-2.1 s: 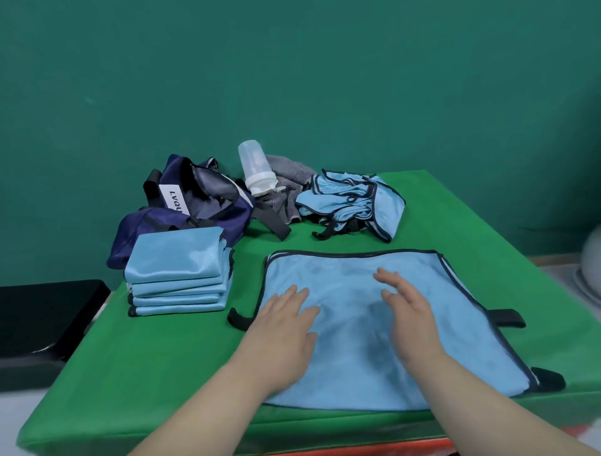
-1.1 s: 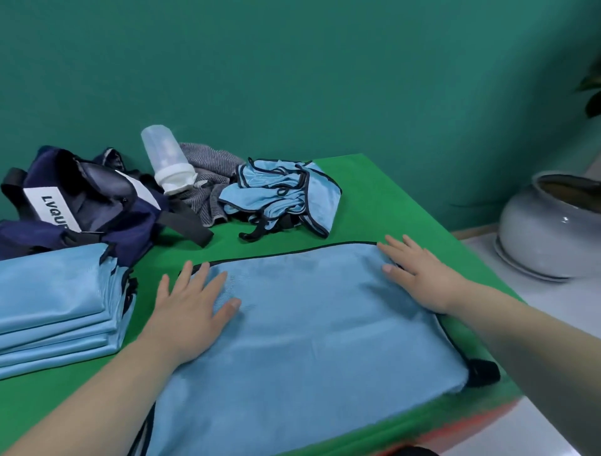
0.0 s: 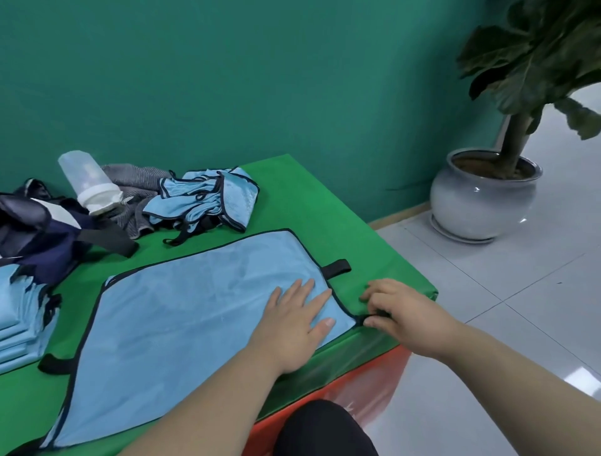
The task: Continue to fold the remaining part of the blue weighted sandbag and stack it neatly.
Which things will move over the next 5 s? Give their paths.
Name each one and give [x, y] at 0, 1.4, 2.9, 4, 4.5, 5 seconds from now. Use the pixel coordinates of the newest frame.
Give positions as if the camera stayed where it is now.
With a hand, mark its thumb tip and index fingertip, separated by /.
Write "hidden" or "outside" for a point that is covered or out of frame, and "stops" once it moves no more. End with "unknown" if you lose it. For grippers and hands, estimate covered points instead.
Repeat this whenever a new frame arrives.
light blue fabric sandbag with black trim and straps: [197, 334] [205, 321] [168, 398] [182, 347] [193, 332] [210, 317]
left hand: [330, 316]/[329, 286] [84, 454]/[85, 425] outside [104, 389]/[119, 340] [125, 373]/[132, 329] [53, 429]/[70, 367]
right hand: [364, 324]/[377, 321] [337, 339]/[332, 321] [342, 308]/[332, 304] [253, 307]/[259, 271] [262, 286]/[268, 257] [142, 402]/[141, 359]

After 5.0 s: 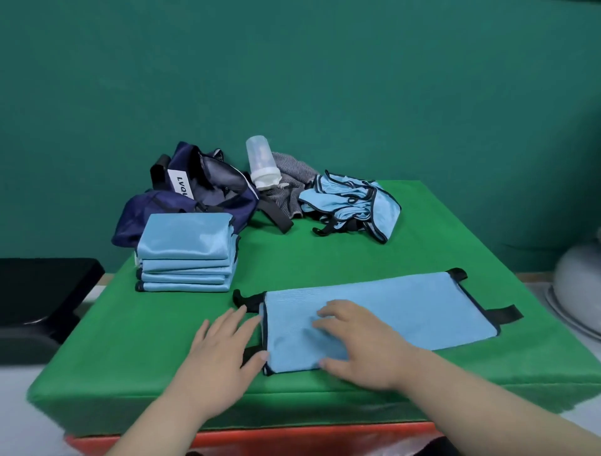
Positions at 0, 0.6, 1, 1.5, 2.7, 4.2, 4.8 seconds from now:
light blue fabric sandbag with black trim and straps: [385, 312] [362, 320] [357, 323] [399, 339] outside [326, 300] [330, 311]
left hand: [265, 352]/[261, 308] [245, 377]/[249, 347] [239, 377]/[243, 345] [235, 399]/[240, 347] [331, 256]/[351, 202] [293, 235]/[291, 234] [293, 256]/[287, 245]
right hand: [320, 361]/[313, 324] [271, 370]/[273, 349] [259, 357]/[263, 346] [293, 358]/[303, 350] [534, 230]/outside [339, 231]/[343, 230] [357, 246]/[356, 234]

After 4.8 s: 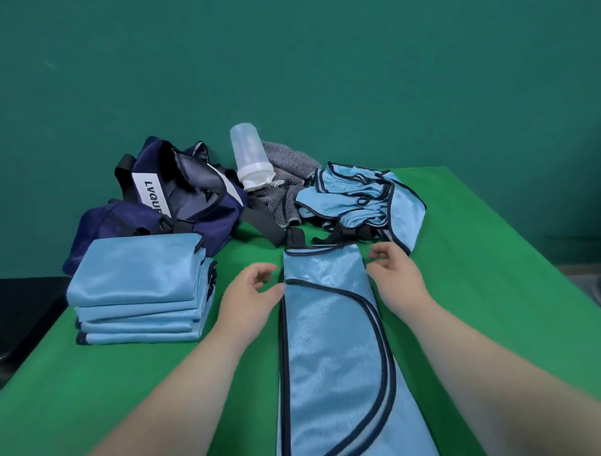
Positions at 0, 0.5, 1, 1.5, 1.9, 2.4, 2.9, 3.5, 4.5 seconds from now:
light blue fabric sandbag with black trim and straps: [336, 362] [348, 392] [345, 388] [341, 388] [340, 386] [343, 388] [356, 389] [347, 376] [350, 371]
left hand: [285, 285]/[278, 270] outside [286, 451]/[284, 439] outside outside outside outside/[337, 426] [295, 454]/[334, 455] outside
right hand: [370, 265]/[369, 249] [419, 387]/[413, 373] [421, 421]/[415, 400] [424, 440]/[414, 422] outside outside outside outside/[419, 442] [424, 428]/[427, 422]

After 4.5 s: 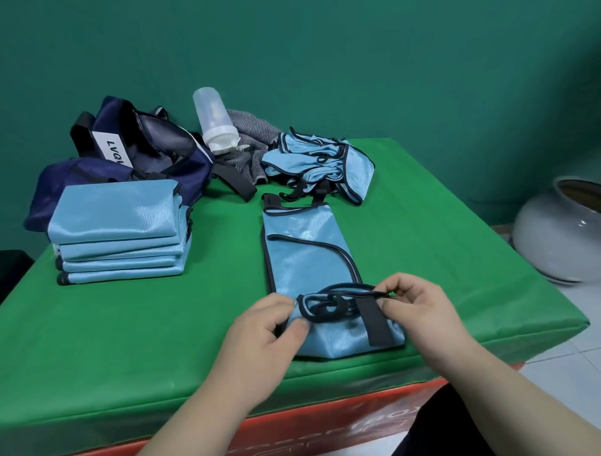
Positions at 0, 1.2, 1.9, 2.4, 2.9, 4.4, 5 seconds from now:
light blue fabric sandbag with black trim and straps: [316, 282] [313, 284] [315, 282] [319, 292] [335, 373] [306, 285] [305, 293]
left hand: [308, 319]/[303, 332] [296, 315]/[290, 317] [288, 313]/[289, 303] [289, 335]/[282, 329] [287, 441]/[284, 423] [295, 279]/[293, 245] [295, 291]/[287, 234]
right hand: [371, 302]/[373, 296] [363, 307]/[373, 303] [368, 312]/[377, 297] [376, 328]/[388, 318] [393, 395]/[409, 387] [310, 267]/[301, 243] [303, 273]/[299, 232]

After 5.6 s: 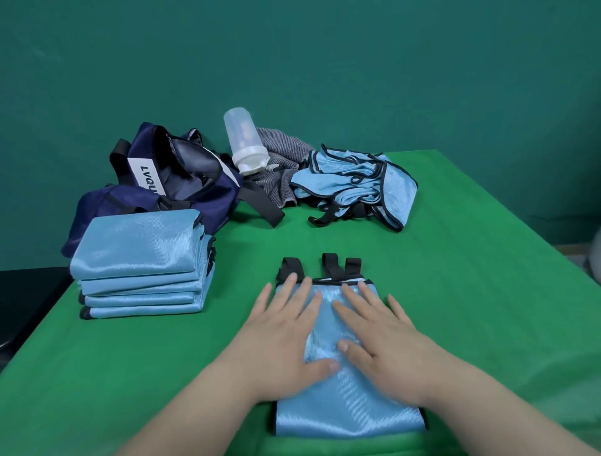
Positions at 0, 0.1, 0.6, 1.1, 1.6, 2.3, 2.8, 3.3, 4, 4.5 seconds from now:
light blue fabric sandbag with black trim and straps: [333, 359] [336, 359] [336, 359] [336, 359] [336, 359] [337, 351] [333, 341] [343, 368] [330, 345] [330, 341]
left hand: [341, 357]/[323, 286] [337, 363]/[318, 287] [343, 410]/[322, 313] [327, 362]/[319, 292] [315, 397]/[318, 367] [307, 454]/[308, 412] [295, 385]/[293, 378] [302, 394]/[304, 369] [283, 317]/[271, 297] [280, 318]/[267, 294]
right hand: [336, 340]/[332, 293] [336, 345]/[335, 294] [338, 357]/[341, 301] [339, 332]/[337, 286] [381, 380]/[360, 343] [400, 410]/[398, 404] [398, 392]/[398, 378] [405, 377]/[404, 368] [365, 313]/[372, 311] [370, 308]/[379, 312]

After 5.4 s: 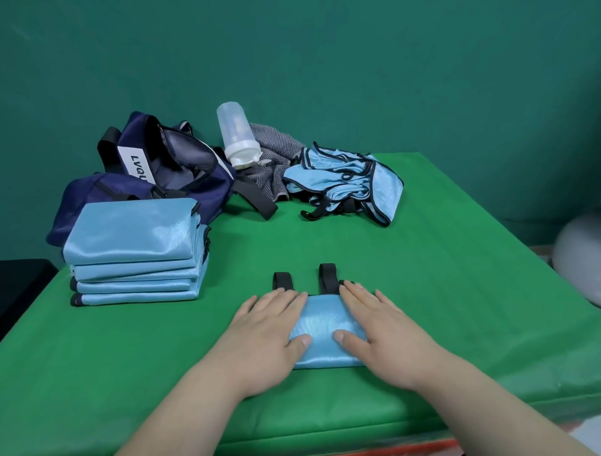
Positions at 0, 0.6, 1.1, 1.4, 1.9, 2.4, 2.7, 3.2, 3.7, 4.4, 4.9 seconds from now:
light blue fabric sandbag with black trim and straps: [321, 331] [186, 371] [145, 361] [148, 354] [117, 358] stops
crumpled light blue fabric sandbag with black trim: [384, 189] [384, 189] [384, 189] [384, 189] [384, 189] [384, 189] [384, 186] [394, 202] [431, 234] [425, 266] [457, 256]
left hand: [309, 328]/[306, 284] [120, 403]/[149, 328] [51, 389]/[82, 317] [7, 385]/[21, 315] [255, 357]/[234, 293] [341, 262]/[324, 226] [331, 258]/[322, 235] [329, 276]/[327, 259] [352, 312]/[351, 291] [417, 389]/[380, 332] [364, 340]/[390, 329]
right hand: [334, 328]/[339, 278] [174, 391]/[201, 319] [96, 389]/[143, 313] [120, 379]/[173, 302] [286, 315]/[297, 270] [380, 232]/[389, 207] [374, 220]/[388, 204] [424, 238]/[433, 246] [410, 308]/[426, 316] [416, 338]/[404, 329] [410, 330]/[359, 296]

